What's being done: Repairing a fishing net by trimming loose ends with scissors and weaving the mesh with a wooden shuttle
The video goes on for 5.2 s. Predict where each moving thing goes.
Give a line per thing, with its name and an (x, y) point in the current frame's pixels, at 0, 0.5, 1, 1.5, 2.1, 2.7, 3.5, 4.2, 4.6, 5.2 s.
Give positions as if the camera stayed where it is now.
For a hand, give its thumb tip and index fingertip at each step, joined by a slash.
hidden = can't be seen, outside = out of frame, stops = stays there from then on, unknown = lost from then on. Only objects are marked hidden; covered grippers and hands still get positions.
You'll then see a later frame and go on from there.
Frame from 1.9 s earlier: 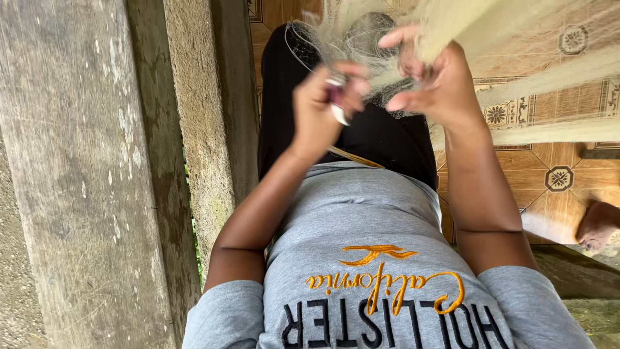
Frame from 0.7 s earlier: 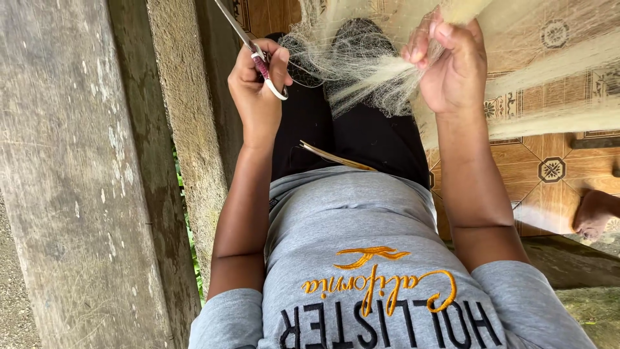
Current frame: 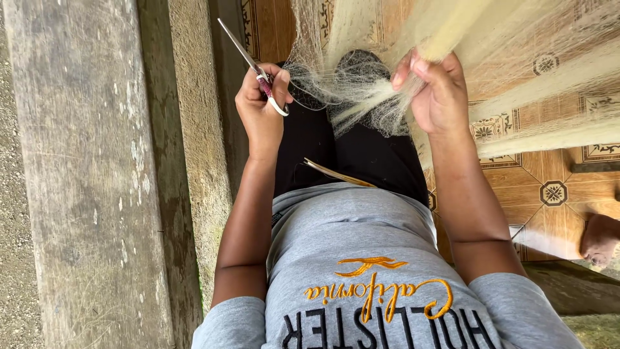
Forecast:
scissors with purple and white handles: (262, 78) (308, 101) (258, 79) (229, 80) (251, 95) (260, 108) (248, 85) (312, 135) (310, 139) (316, 160)
pale nylon fishing net: (397, 58) (389, 61) (382, 66) (358, 69) (358, 66) (359, 61) (366, 58) (364, 60) (366, 61) (372, 65)
left hand: (287, 72)/(284, 80) (340, 110)/(314, 73) (282, 75)/(280, 76) (253, 70)/(251, 78) (273, 88)/(271, 95) (282, 101)/(280, 107) (274, 78)/(271, 86) (338, 128)/(327, 121) (331, 129)/(326, 129) (341, 153)/(335, 150)
right hand: (416, 65)/(418, 68) (385, 79)/(379, 71) (433, 45)/(423, 31) (405, 55)/(409, 39) (366, 122)/(366, 120) (330, 71)/(332, 40) (344, 93)/(337, 91) (341, 125)/(339, 118) (340, 133)/(338, 122) (346, 155)/(340, 143)

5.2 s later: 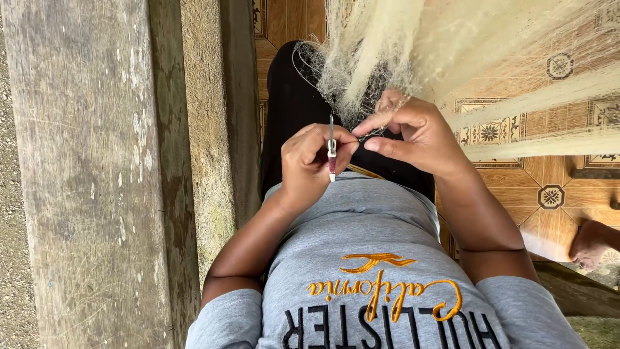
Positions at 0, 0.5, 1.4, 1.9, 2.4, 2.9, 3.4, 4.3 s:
scissors with purple and white handles: (331, 148) (325, 143) (352, 143) (350, 142) (351, 142) (350, 141) (315, 121) (281, 92)
pale nylon fishing net: (402, 48) (407, 46) (409, 42) (407, 42) (407, 42) (405, 41) (403, 40) (401, 33)
left hand: (358, 142)/(353, 138) (355, 137)/(351, 139) (350, 146)/(350, 125) (357, 141)/(352, 128) (355, 147)/(348, 120) (361, 141)/(351, 125) (346, 129)/(332, 110) (311, 83)/(267, 58)
right hand: (363, 145)/(358, 132) (364, 150)/(359, 126) (374, 133)/(380, 130) (375, 131)/(382, 129) (375, 127)/(377, 124) (375, 131)/(379, 129) (344, 131)/(345, 96) (378, 64)/(399, 56)

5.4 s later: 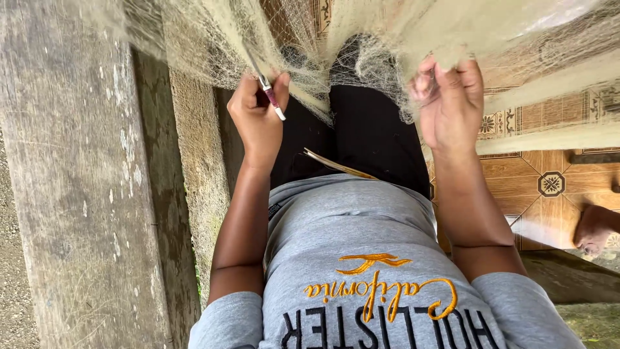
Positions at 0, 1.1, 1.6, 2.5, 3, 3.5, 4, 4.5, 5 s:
scissors with purple and white handles: (263, 82) (248, 87) (250, 88) (324, 146) (232, 77) (229, 73) (245, 92) (268, 131) (283, 134)
pale nylon fishing net: (392, 44) (374, 52) (375, 50) (389, 47) (387, 53) (386, 55) (387, 52) (372, 42) (368, 37)
left hand: (284, 75)/(274, 92) (254, 78)/(254, 78) (265, 80)/(257, 74) (345, 138)/(325, 136) (259, 69)/(258, 75) (252, 65)/(248, 70) (269, 87)/(261, 89) (289, 119)/(288, 124) (302, 125)/(298, 127)
right hand: (443, 67)/(439, 66) (288, 174)/(285, 122) (278, 167)/(272, 111) (387, 80)/(374, 89) (419, 57)/(415, 77) (432, 48)/(427, 61) (408, 52)/(434, 32) (358, 139)/(391, 127) (319, 92)/(319, 42)

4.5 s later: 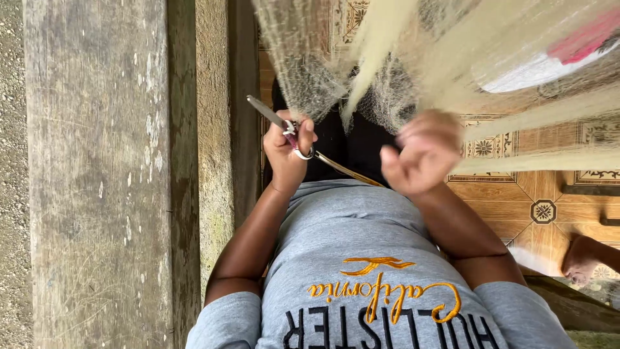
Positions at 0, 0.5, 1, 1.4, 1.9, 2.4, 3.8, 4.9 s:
scissors with purple and white handles: (289, 129) (303, 133) (280, 90) (291, 99) (289, 110) (291, 134) (371, 190) (369, 185)
pale nylon fishing net: (397, 53) (398, 47) (391, 53) (400, 62) (402, 63) (405, 64) (424, 58) (412, 60)
left hand: (311, 119)/(309, 124) (322, 126)/(318, 128) (304, 88)/(299, 91) (315, 99)/(309, 103) (314, 107)/(311, 113) (316, 130)/(310, 131) (391, 208)/(372, 174) (382, 208)/(384, 196)
right hand: (381, 141)/(414, 131) (349, 93)/(353, 47) (437, 53)/(432, 61) (419, 110)/(453, 92) (376, 105)/(387, 69) (365, 96)/(364, 87) (396, 139)/(394, 133) (388, 147)/(382, 143)

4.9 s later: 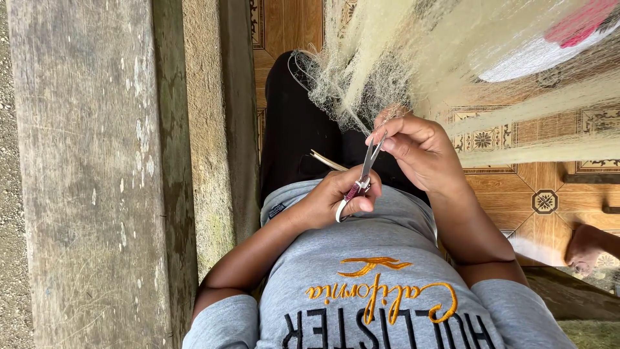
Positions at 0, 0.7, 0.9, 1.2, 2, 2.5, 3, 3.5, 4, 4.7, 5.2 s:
left hand: (377, 205)/(379, 193) (378, 204)/(377, 188) (378, 202)/(375, 188) (378, 201)/(373, 187) (382, 215)/(375, 183) (376, 209)/(373, 186) (377, 207)/(374, 186) (380, 200)/(376, 182) (379, 197)/(374, 187) (381, 211)/(371, 181) (372, 192)/(361, 172)
right hand: (381, 143)/(375, 139) (384, 140)/(378, 137) (383, 140)/(376, 137) (384, 141)/(374, 139) (394, 147)/(383, 138) (408, 147)/(386, 134) (408, 146)/(388, 137) (403, 147)/(388, 135) (403, 149)/(386, 134) (399, 141)/(382, 124) (383, 140)/(371, 123)

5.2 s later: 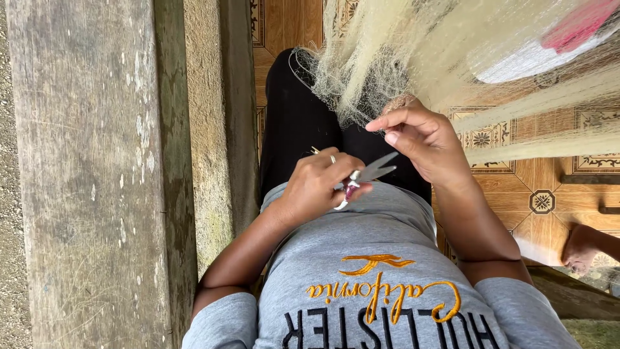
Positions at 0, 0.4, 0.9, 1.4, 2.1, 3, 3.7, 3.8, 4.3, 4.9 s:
scissors with purple and white handles: (355, 179) (339, 141) (341, 128) (343, 122) (317, 128) (322, 129) (316, 124) (307, 115) (291, 97) (290, 111)
pale nylon fishing net: (402, 53) (405, 49) (405, 47) (403, 48) (401, 46) (403, 41) (404, 41) (403, 41) (396, 44) (393, 43)
left hand: (373, 189)/(362, 169) (364, 141)/(360, 113) (368, 133)/(366, 127) (371, 132)/(365, 130) (340, 134)/(337, 134) (349, 143)/(348, 147) (343, 149)/(345, 153) (335, 142)/(337, 146) (317, 115)/(319, 122) (321, 121)/(321, 128)
right hand: (384, 138)/(373, 120) (384, 140)/(374, 126) (386, 139)/(378, 137) (377, 139)/(373, 134) (379, 134)/(380, 121) (362, 124)/(361, 98) (355, 114)/(353, 104) (359, 121)/(358, 114) (381, 139)/(380, 133) (362, 154)/(366, 155)

